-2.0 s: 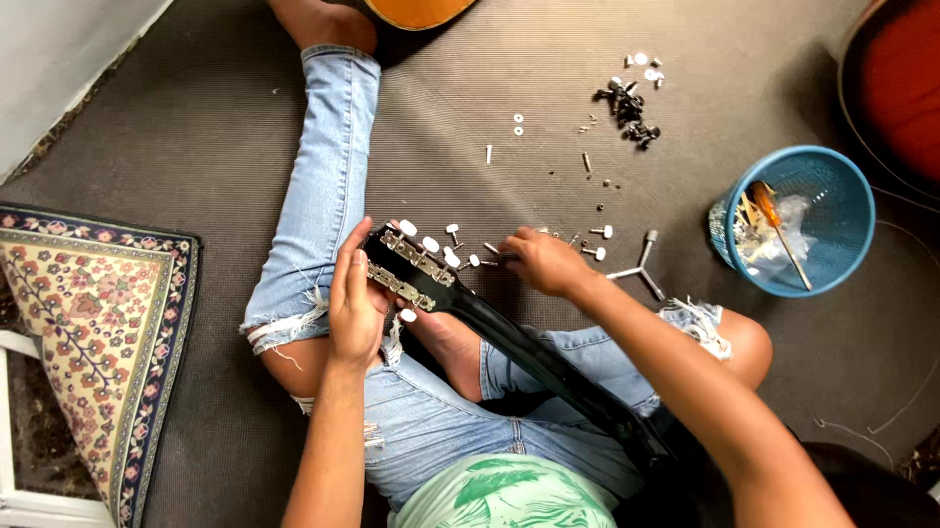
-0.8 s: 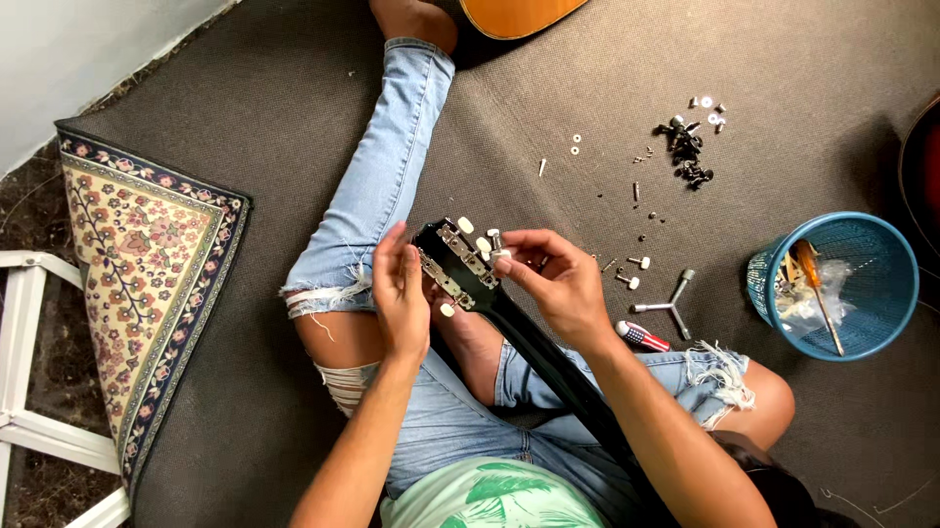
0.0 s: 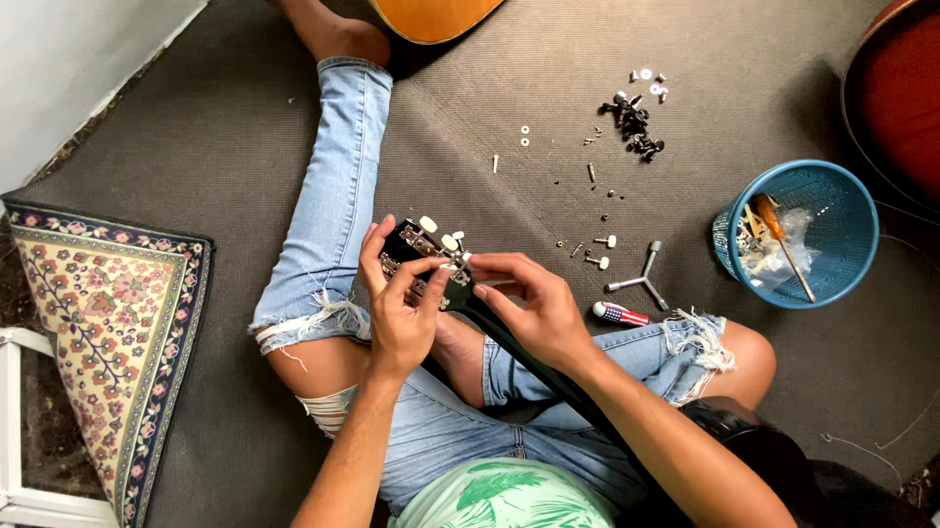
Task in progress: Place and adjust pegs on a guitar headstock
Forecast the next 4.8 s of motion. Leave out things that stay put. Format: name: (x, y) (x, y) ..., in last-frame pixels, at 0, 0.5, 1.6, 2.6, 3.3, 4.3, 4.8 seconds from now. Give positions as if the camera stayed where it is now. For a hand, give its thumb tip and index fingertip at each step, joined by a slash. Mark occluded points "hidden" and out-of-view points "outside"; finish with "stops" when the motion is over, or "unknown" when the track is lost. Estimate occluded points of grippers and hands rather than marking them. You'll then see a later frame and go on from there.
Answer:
black guitar: (561, 384) (543, 342) (533, 340) (531, 343) (531, 342) (545, 355) (557, 339)
loose tuning peg with white knob: (451, 268) (411, 259) (409, 289) (411, 294) (410, 294) (415, 289) (432, 259)
left hand: (446, 271)/(444, 261) (407, 268)/(412, 260) (413, 291)/(405, 286) (421, 282)/(408, 291) (420, 287)/(405, 296) (427, 284)/(407, 287) (453, 249)/(421, 239)
right hand: (473, 292)/(472, 260) (525, 350)/(526, 306) (522, 356)/(524, 312) (520, 358)/(523, 315) (518, 358)/(520, 314) (552, 405)/(566, 340) (591, 420)/(612, 390)

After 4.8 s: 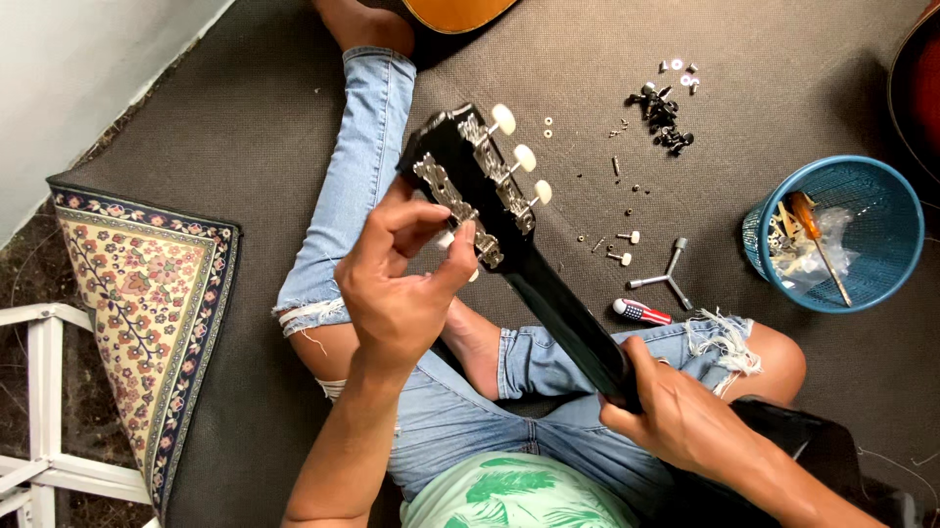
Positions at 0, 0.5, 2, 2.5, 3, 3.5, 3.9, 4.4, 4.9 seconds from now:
black guitar: (573, 326) (576, 323) (629, 388) (614, 394) (615, 392) (612, 391) (613, 393) (620, 402) (640, 410)
loose tuning peg with white knob: (448, 238) (428, 262) (440, 238) (432, 248) (430, 249) (421, 249) (422, 246) (419, 257) (428, 269)
left hand: (469, 229)/(437, 217) (459, 235)/(407, 256) (450, 268)/(420, 247) (446, 271)/(415, 260) (444, 272)/(414, 261) (435, 276)/(402, 264) (437, 274)/(405, 254) (447, 270)/(376, 230) (444, 278)/(411, 289)
right hand: (606, 412)/(629, 382) (589, 400)/(616, 335) (488, 208)/(527, 73) (489, 213)/(519, 73) (486, 214)/(520, 76) (480, 217)/(515, 82) (480, 216)/(522, 76) (485, 211)/(533, 75) (484, 217)/(533, 81)

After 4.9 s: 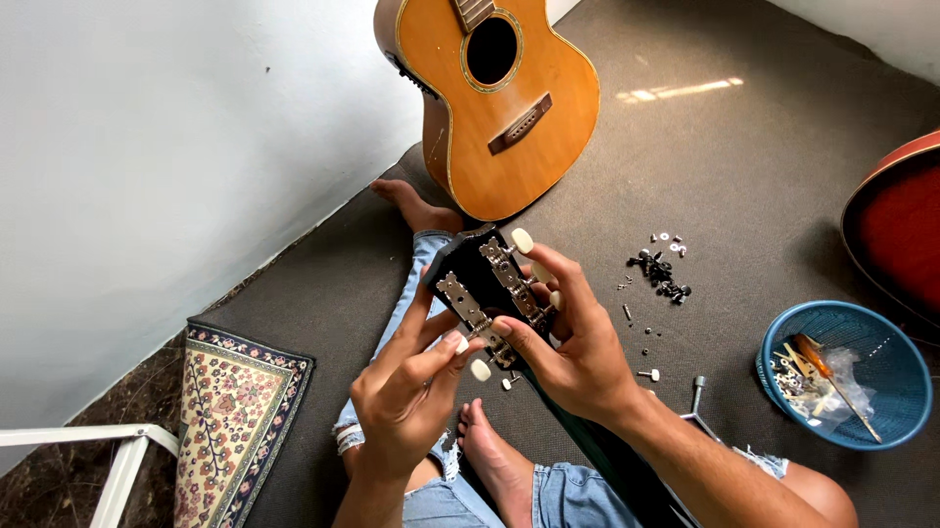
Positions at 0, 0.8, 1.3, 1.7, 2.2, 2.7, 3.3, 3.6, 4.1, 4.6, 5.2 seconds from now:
left hand: (476, 349)/(458, 347) (484, 357)/(470, 353) (454, 354)/(456, 355) (453, 350)/(457, 347) (472, 371)/(452, 344) (470, 367)/(451, 346) (462, 362)/(445, 344) (469, 365)/(448, 337) (471, 355)/(452, 340) (477, 347)/(457, 338) (482, 351)/(412, 266)

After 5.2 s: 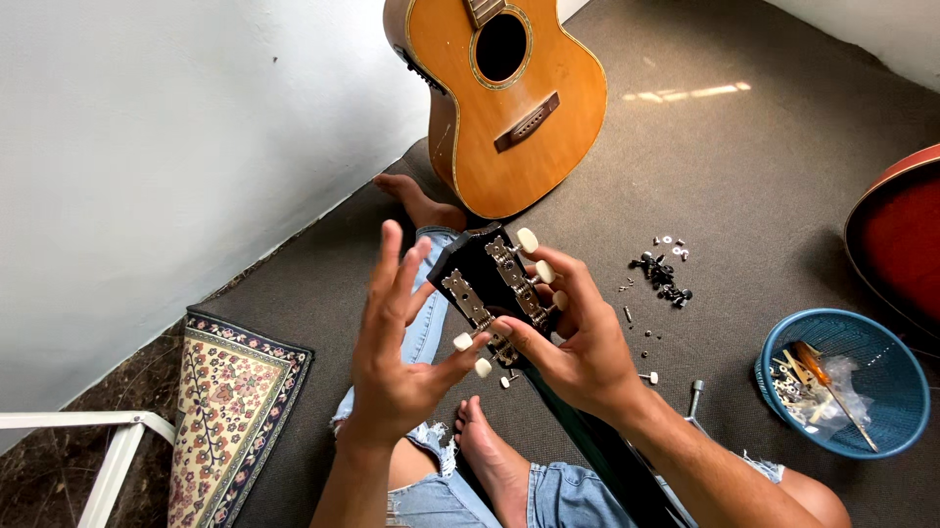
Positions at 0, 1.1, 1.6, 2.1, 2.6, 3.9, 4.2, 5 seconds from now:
black guitar: (599, 444) (598, 449) (596, 449) (590, 444) (603, 482) (594, 478) (573, 444) (577, 440)
loose tuning peg with white knob: (467, 339) (460, 348) (459, 347) (446, 341) (449, 344) (467, 348) (503, 315) hidden
left hand: (485, 347)/(418, 260) (480, 344)/(441, 253) (475, 337)/(442, 253) (461, 340)/(428, 252) (473, 348)/(424, 253) (478, 359)/(423, 254) (460, 334)/(424, 258) (456, 322)/(424, 263)
right hand: (501, 325)/(527, 253) (496, 331)/(516, 262) (503, 327)/(515, 262) (498, 329)/(517, 264) (460, 367)/(454, 341) (473, 355)/(472, 336) (500, 317)/(501, 308) (508, 249)/(497, 233)

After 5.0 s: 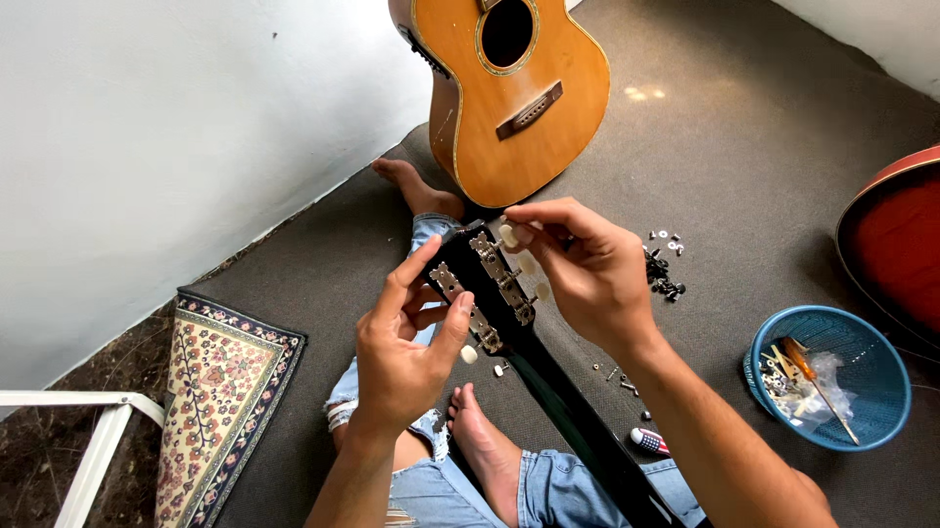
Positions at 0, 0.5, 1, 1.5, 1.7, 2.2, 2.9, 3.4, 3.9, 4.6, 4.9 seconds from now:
loose tuning peg with white knob: hidden hidden hidden hidden hidden hidden hidden hidden hidden (564, 258) (605, 264)
guitar tuning key with cream knob: (543, 292) (540, 293) (538, 294) (531, 293) stops
left hand: (462, 304)/(431, 244) (460, 302)/(429, 244) (456, 303)/(425, 247) (454, 303)/(421, 248) (456, 304)/(423, 248) (456, 304)/(422, 247) (455, 297)/(467, 279) (474, 302)/(487, 305) (480, 303)/(488, 306) (481, 310)/(483, 299) (509, 319)/(489, 297)
right hand: (517, 232)/(507, 215) (523, 264)/(514, 254) (531, 286)/(524, 285) (522, 287)/(516, 289) (528, 288)/(520, 292) (526, 289)/(518, 290) (524, 295)/(516, 278) (532, 292)/(526, 278) (531, 291)/(524, 276) (563, 283)/(560, 252) (547, 306)/(543, 302)

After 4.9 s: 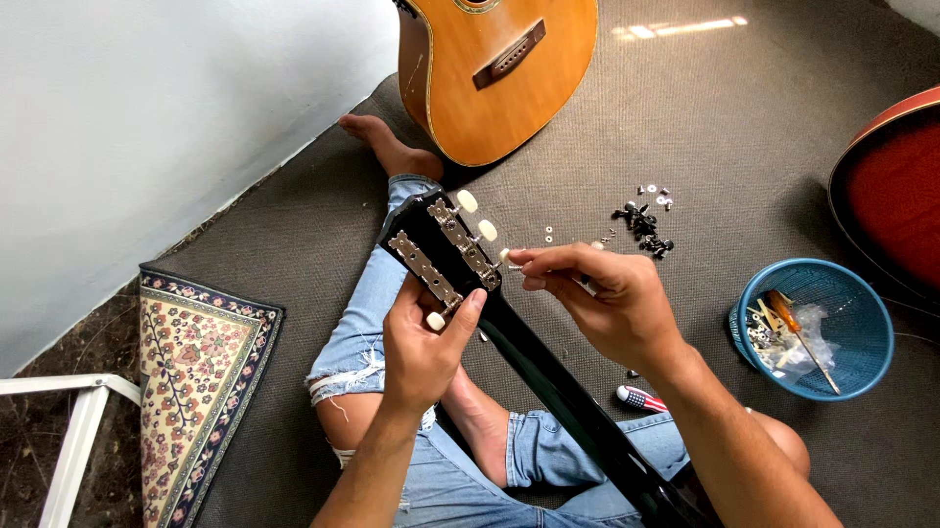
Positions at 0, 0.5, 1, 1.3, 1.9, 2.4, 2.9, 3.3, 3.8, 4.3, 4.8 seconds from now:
loose tuning peg with white knob: (592, 248) hidden hidden hidden hidden hidden (574, 227) (592, 297) (587, 292) (587, 292) hidden
American flag screwdriver: (642, 399) (642, 399) (642, 399) (642, 399) (642, 399) (642, 399) (642, 399) (642, 399) (642, 381) (620, 292) (522, 275)
guitar tuning key with cream knob: (507, 258) (507, 258) (507, 258) (513, 261) (514, 259) (513, 258) (480, 263) stops
left hand: (487, 294)/(466, 270) (493, 298)/(464, 267) (496, 298)/(461, 263) (494, 299)/(461, 266) (497, 295)/(464, 266) (499, 295)/(464, 265) (478, 286)/(447, 263) (461, 285)/(431, 264) (464, 288)/(434, 264) (453, 298)/(425, 284) (464, 295)/(438, 283)
right hand: (528, 279)/(523, 276) (516, 281)/(508, 291) (517, 272)/(519, 263) (512, 272)/(515, 259) (513, 270)/(519, 255) (519, 269)/(520, 257) (567, 243)/(575, 236) (593, 306)/(593, 301) (640, 414)/(656, 401) (606, 330)/(615, 295) (527, 308)/(564, 279)

